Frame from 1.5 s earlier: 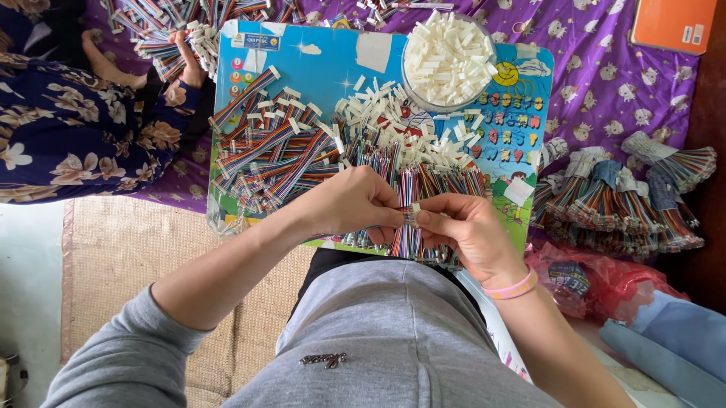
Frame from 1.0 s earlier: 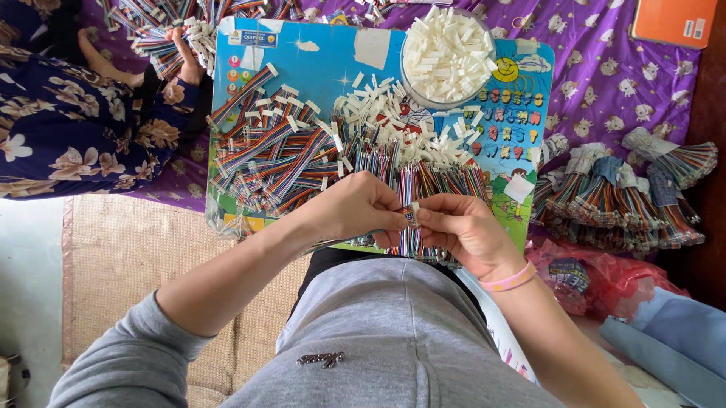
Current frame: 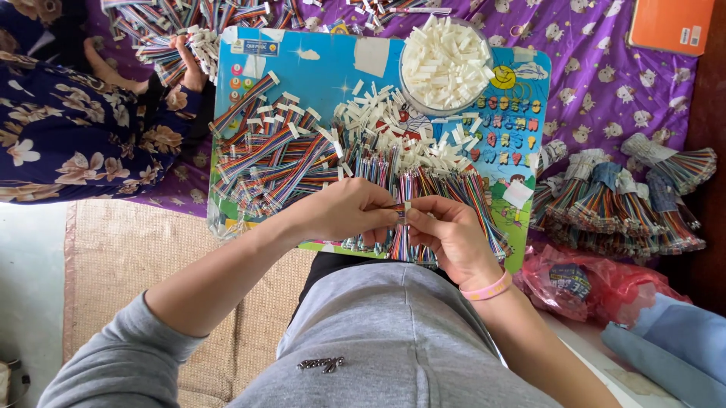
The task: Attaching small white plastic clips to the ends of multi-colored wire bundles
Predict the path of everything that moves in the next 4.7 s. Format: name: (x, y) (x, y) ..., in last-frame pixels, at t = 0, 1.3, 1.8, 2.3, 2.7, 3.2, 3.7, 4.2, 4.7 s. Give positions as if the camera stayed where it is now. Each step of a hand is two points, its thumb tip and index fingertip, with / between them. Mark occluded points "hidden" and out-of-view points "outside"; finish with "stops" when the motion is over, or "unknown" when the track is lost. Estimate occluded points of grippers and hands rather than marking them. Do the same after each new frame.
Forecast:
multi-colored wire bundle: (395, 210) (300, 161) stops
small white plastic clip: (408, 210) (319, 115) stops
multi-colored wire bundle: hidden (488, 211) (477, 211) (441, 209) (408, 200) (401, 178) (394, 190) (397, 226) (393, 229)
left hand: (393, 218)/(392, 237) (323, 135)/(322, 139) (430, 223)/(435, 225) (423, 220)/(433, 234) (393, 183)/(432, 219) (426, 207)/(422, 222) (389, 139)/(402, 146) (425, 193)/(422, 209) (423, 188)/(418, 208)
right hand: (409, 215)/(407, 209) (493, 222)/(494, 227) (490, 235)/(484, 263) (438, 243)/(442, 280) (419, 239)/(412, 260) (412, 238)/(418, 247) (410, 246)/(415, 256) (435, 173)/(423, 170) (440, 179)/(429, 179)

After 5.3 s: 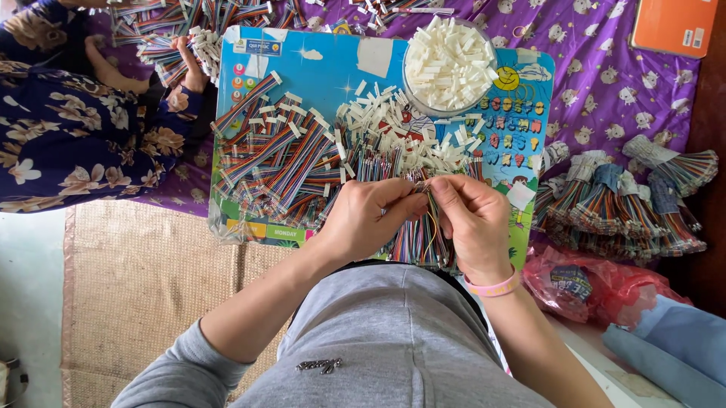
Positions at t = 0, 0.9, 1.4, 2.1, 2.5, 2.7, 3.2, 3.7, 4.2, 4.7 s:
multi-colored wire bundle: (397, 221) (399, 222) (398, 234) (395, 236) (391, 236) (388, 236) (387, 233) (382, 234) (379, 233) (365, 237)
left hand: (422, 196)/(411, 214) (420, 199)/(413, 213) (417, 200)/(417, 213) (427, 203)/(425, 217) (423, 205)/(424, 214) (424, 204)/(428, 216) (421, 201)/(420, 217) (416, 200)/(418, 212) (422, 200)/(425, 209) (409, 218)/(414, 221)
right hand: (438, 181)/(427, 185) (442, 185)/(429, 182) (437, 184)/(428, 185) (424, 181)/(415, 181) (417, 186)/(414, 183) (427, 183)/(422, 181) (434, 181)/(411, 178) (436, 185)/(424, 191) (427, 181)/(419, 189) (428, 220)/(417, 188)

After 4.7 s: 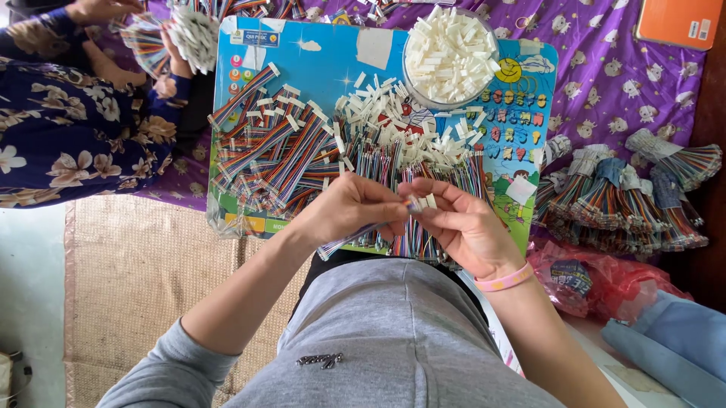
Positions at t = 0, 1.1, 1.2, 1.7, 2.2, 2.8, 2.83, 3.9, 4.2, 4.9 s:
multi-colored wire bundle: (363, 231) (350, 237) (349, 233) (352, 227) (353, 228) (357, 231) (356, 231) (369, 226) (399, 202) (406, 195)
small white plastic clip: (430, 202) (415, 216) (418, 217) (418, 215) (417, 214) (419, 216) (420, 216) (415, 211) (414, 199) (426, 195)
left hand: (407, 213)/(412, 216) (400, 233)/(402, 237) (399, 234)/(401, 236) (402, 230)/(404, 232) (401, 224)/(406, 225) (401, 226)/(407, 231) (401, 226)/(407, 230) (402, 220)/(399, 239) (402, 210)/(394, 226) (400, 209)/(388, 208)
right hand: (426, 214)/(416, 182) (424, 218)/(412, 210) (428, 219)/(415, 209) (427, 220)/(416, 208) (421, 220)/(415, 211) (419, 221)/(415, 217) (419, 221)/(415, 217) (409, 217)/(412, 211) (414, 205)/(412, 199) (425, 198)/(422, 195)

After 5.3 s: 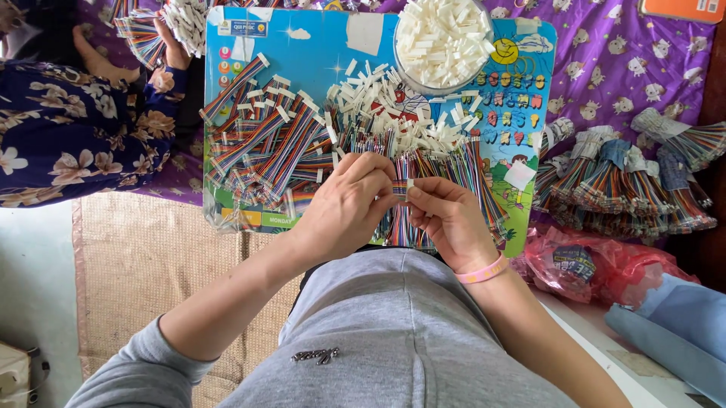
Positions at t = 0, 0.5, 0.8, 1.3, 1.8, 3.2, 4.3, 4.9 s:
multi-colored wire bundle: (352, 196) (287, 147) (286, 137) stops
small white plastic clip: (411, 187) (307, 104) (309, 97) stops
multi-colored wire bundle: hidden (477, 187) (484, 193) (431, 153) (421, 135) (391, 213) (365, 211) (365, 230)
small white plastic clip: hidden hidden hidden hidden hidden hidden (429, 189) (424, 211)
left hand: (394, 198)/(382, 201) (316, 128)/(315, 132) (350, 138)/(347, 121) (443, 197)/(439, 211) (455, 205)/(438, 224) (430, 174)/(425, 190) (406, 175)/(413, 184) (411, 226)/(412, 230)
right hand: (412, 191)/(410, 187) (481, 190)/(483, 194) (479, 224)/(500, 219) (444, 213)/(434, 213) (430, 210)/(424, 225) (450, 168)/(428, 174) (437, 192)/(424, 148) (420, 211)/(408, 189)

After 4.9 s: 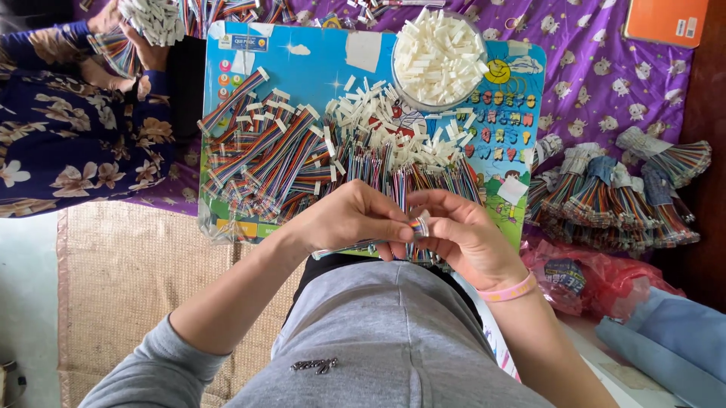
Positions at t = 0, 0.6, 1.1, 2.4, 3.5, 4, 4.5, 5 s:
multi-colored wire bundle: (365, 241) (353, 236) (350, 234) (354, 232) (368, 225) (357, 241) (363, 231) (370, 218)
left hand: (411, 239)/(413, 242) (404, 239)/(406, 239) (399, 238)/(400, 239) (399, 223)/(406, 238) (392, 200)/(394, 217) (397, 212)/(398, 227) (403, 221)/(408, 226) (400, 219)/(402, 228)
right hand: (420, 224)/(408, 202) (430, 227)/(418, 215) (427, 225)/(415, 213) (416, 220)/(415, 213) (418, 220)/(416, 217) (422, 227)/(418, 222) (426, 219)/(422, 215) (410, 224)/(411, 219)

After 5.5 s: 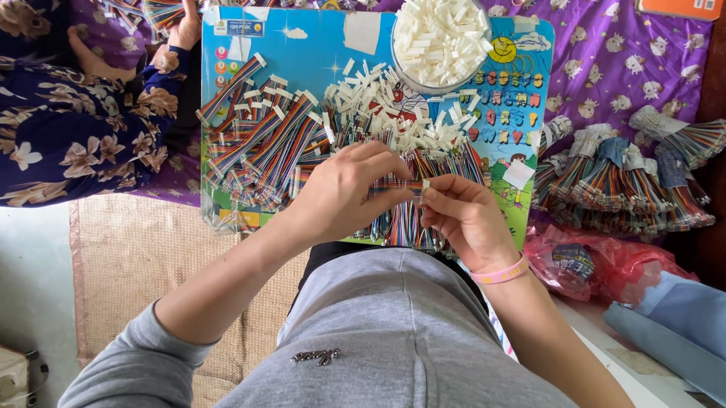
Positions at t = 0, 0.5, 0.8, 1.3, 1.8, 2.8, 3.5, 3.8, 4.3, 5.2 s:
multi-colored wire bundle: (369, 185) (363, 175) (363, 181) (360, 188) (373, 198) (265, 137) stops
handful of white plastic clips: hidden hidden hidden hidden (400, 120) (400, 120) (370, 99) (361, 92) (374, 96) (435, 79)
left hand: (411, 191)/(408, 179) (405, 193)/(391, 196) (414, 198)/(399, 201) (410, 197)/(403, 196) (397, 200)/(387, 211) (275, 131)/(257, 111) (295, 138)/(269, 114) stops
right hand: (428, 193)/(424, 188) (432, 191)/(426, 187) (430, 189)/(425, 186) (426, 194)/(421, 190) (419, 199)/(414, 195) (420, 143)/(405, 126) (387, 135)/(364, 104) (360, 123)/(349, 93) (374, 108)/(386, 109) (444, 54)/(433, 90)

